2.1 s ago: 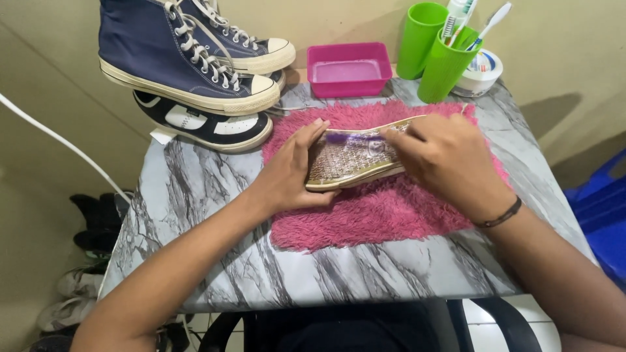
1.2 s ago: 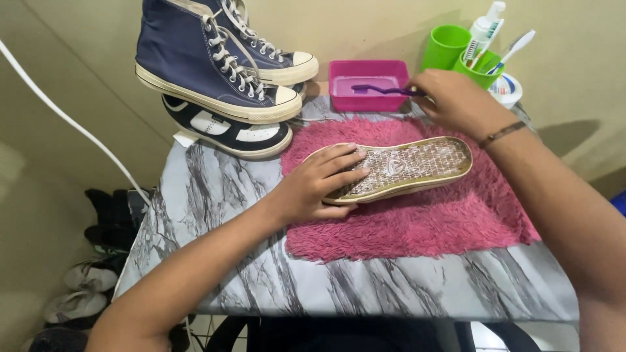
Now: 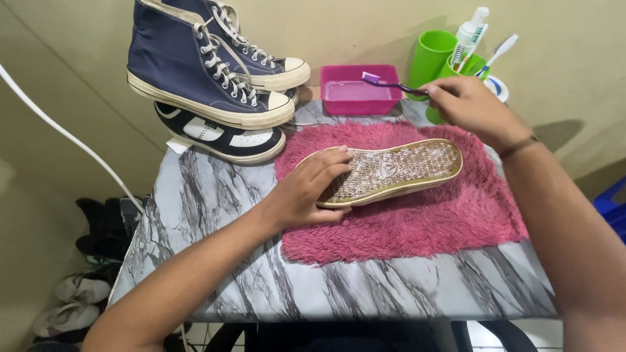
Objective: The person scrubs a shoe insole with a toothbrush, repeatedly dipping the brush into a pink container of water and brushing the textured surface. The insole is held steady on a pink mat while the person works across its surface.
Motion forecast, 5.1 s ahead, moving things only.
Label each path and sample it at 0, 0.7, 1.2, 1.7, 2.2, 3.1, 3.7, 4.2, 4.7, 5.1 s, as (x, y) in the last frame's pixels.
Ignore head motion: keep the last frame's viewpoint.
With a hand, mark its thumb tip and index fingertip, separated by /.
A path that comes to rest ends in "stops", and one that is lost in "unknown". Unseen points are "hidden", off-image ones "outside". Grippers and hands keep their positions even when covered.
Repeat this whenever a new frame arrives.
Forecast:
purple toothbrush: (403, 88) (392, 157) (404, 153) (387, 153) (385, 156) (365, 176) (392, 159) (407, 153) (433, 156) (442, 157)
left hand: (347, 212)/(352, 172) (346, 214)/(337, 157) (349, 215)/(337, 154) (349, 215)/(337, 152) (346, 211)/(337, 153) (347, 211)/(332, 151) (347, 214)/(348, 173) (347, 214)/(347, 178) (348, 211)/(355, 168) (348, 213)/(359, 170)
right hand: (431, 90)/(424, 96) (424, 176)/(411, 157) (434, 154)/(418, 149) (411, 165)/(402, 151) (415, 159)/(402, 152) (391, 174)/(383, 172) (420, 170)/(407, 153) (439, 161)/(425, 146) (466, 161)/(444, 157) (471, 158)/(445, 148)

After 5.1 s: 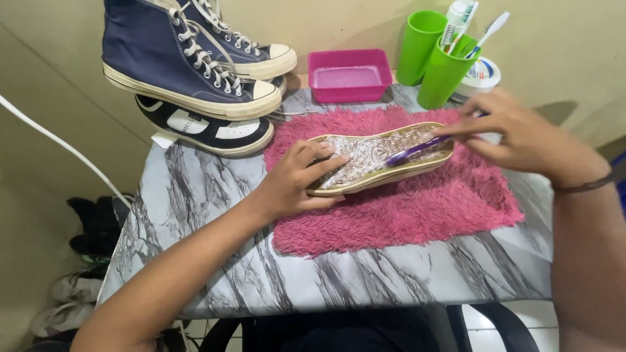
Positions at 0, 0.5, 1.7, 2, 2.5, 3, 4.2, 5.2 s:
purple toothbrush: (432, 143) (403, 163) (432, 124) (406, 136) (445, 123) (433, 132) (477, 140) (410, 147)
right hand: (462, 143)/(435, 133) (432, 157)/(405, 153) (455, 133)/(443, 117) (431, 146)/(416, 129) (470, 132)/(456, 116) (458, 138)/(444, 125) (491, 148)/(478, 140) (430, 150)/(419, 138)

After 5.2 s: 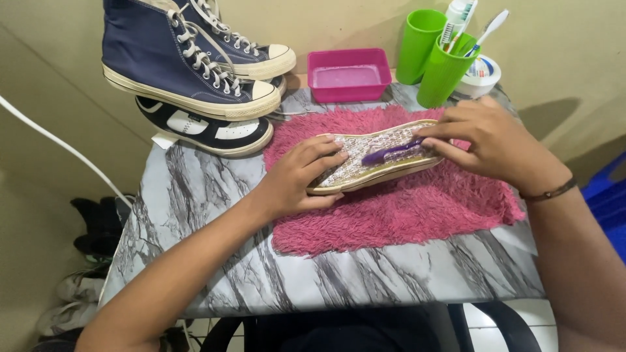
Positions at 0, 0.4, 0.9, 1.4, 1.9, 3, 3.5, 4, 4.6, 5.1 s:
purple toothbrush: (409, 146) (421, 123) (446, 137) (418, 145) (404, 141) (360, 170) (379, 147) (348, 155) (350, 169) (360, 164)
left hand: (339, 199)/(347, 156) (339, 198)/(346, 156) (339, 198)/(346, 157) (339, 199)/(348, 156) (338, 198)/(346, 154) (337, 202)/(330, 140) (335, 204)/(329, 137) (342, 204)/(321, 141) stops
right hand: (429, 149)/(418, 137) (437, 132)/(434, 118) (471, 142)/(459, 129) (440, 147)/(422, 132) (423, 145)/(416, 130) (381, 176)/(368, 156) (396, 154)/(391, 141) (367, 155)/(359, 146) (367, 169)/(358, 162) (387, 161)/(374, 156)

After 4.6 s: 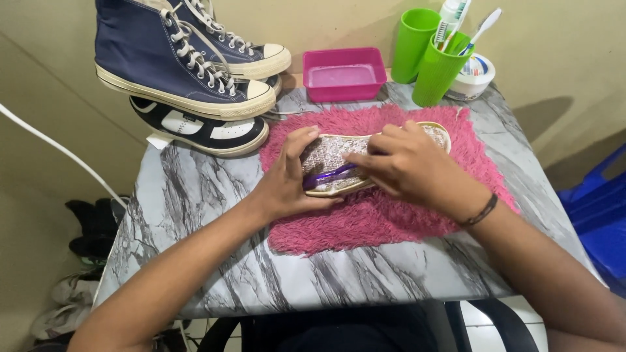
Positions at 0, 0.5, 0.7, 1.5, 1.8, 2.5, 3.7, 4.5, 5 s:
purple toothbrush: (345, 168) (355, 164) (376, 157) (386, 133) (436, 121) (396, 149) (377, 168) (383, 143) (391, 159)
left hand: (339, 201)/(317, 138) (336, 202)/(319, 140) (336, 202)/(325, 142) (337, 201)/(340, 159) stops
right hand: (363, 168)/(354, 161) (382, 160)/(370, 155) (400, 165)/(380, 145) (400, 140)/(399, 123) (459, 128)/(448, 113) (416, 148)/(404, 133) (396, 172)/(384, 155) (400, 148)/(401, 138) (418, 161)/(398, 144)

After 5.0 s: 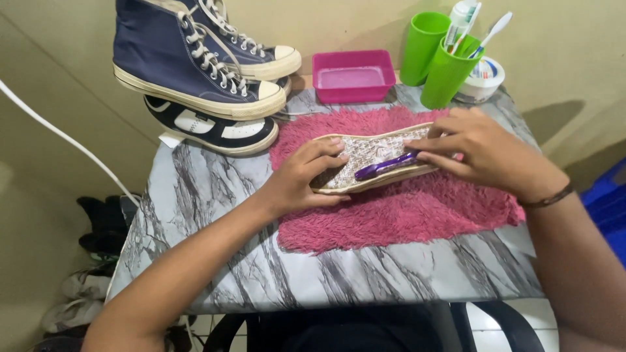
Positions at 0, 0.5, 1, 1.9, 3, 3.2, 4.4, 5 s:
purple toothbrush: (399, 159) (432, 142) (428, 155) (410, 138) (355, 163) (365, 154) (386, 73) (374, 78)
left hand: (343, 202)/(347, 160) (344, 201)/(348, 161) (344, 201)/(348, 161) (343, 200)/(344, 157) (345, 199)/(321, 139) (343, 200)/(321, 139) (341, 202)/(353, 164) (346, 200)/(355, 165)
right hand: (426, 162)/(406, 145) (450, 148)/(443, 133) (454, 157)/(437, 142) (423, 141)/(423, 134) (379, 158)/(374, 153) (389, 155)/(386, 149) (399, 79)/(399, 77) (381, 83)/(379, 79)

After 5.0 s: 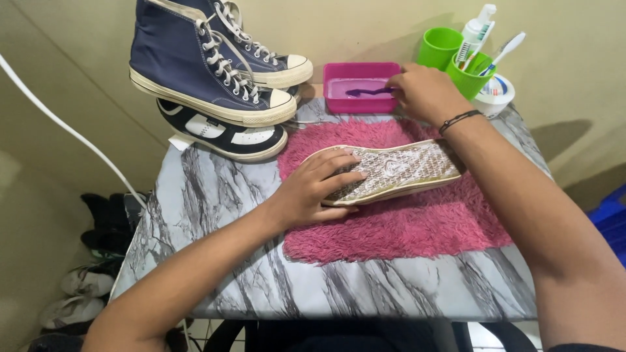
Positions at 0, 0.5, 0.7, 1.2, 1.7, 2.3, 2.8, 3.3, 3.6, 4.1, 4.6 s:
purple toothbrush: (385, 90) (389, 90) (386, 92) (394, 98) (394, 134) (388, 158) (427, 154) (413, 176) (409, 146) (418, 155) (413, 153)
left hand: (354, 211)/(365, 177) (348, 208)/(363, 176) (350, 207)/(364, 174) (356, 209)/(361, 175) (352, 212)/(337, 166) (352, 216)/(340, 150) (353, 209)/(349, 165) (351, 213)/(349, 169) (352, 213)/(350, 169) (354, 211)/(345, 162) (351, 213)/(353, 169)
right hand: (392, 96)/(390, 91) (397, 104)/(400, 98) (397, 104)/(394, 89) (402, 104)/(400, 102) (419, 141)/(402, 139) (415, 167)/(398, 149) (462, 157)/(447, 161) (445, 179)/(422, 173) (439, 161)/(428, 143) (449, 162)/(433, 157) (438, 163)/(429, 150)

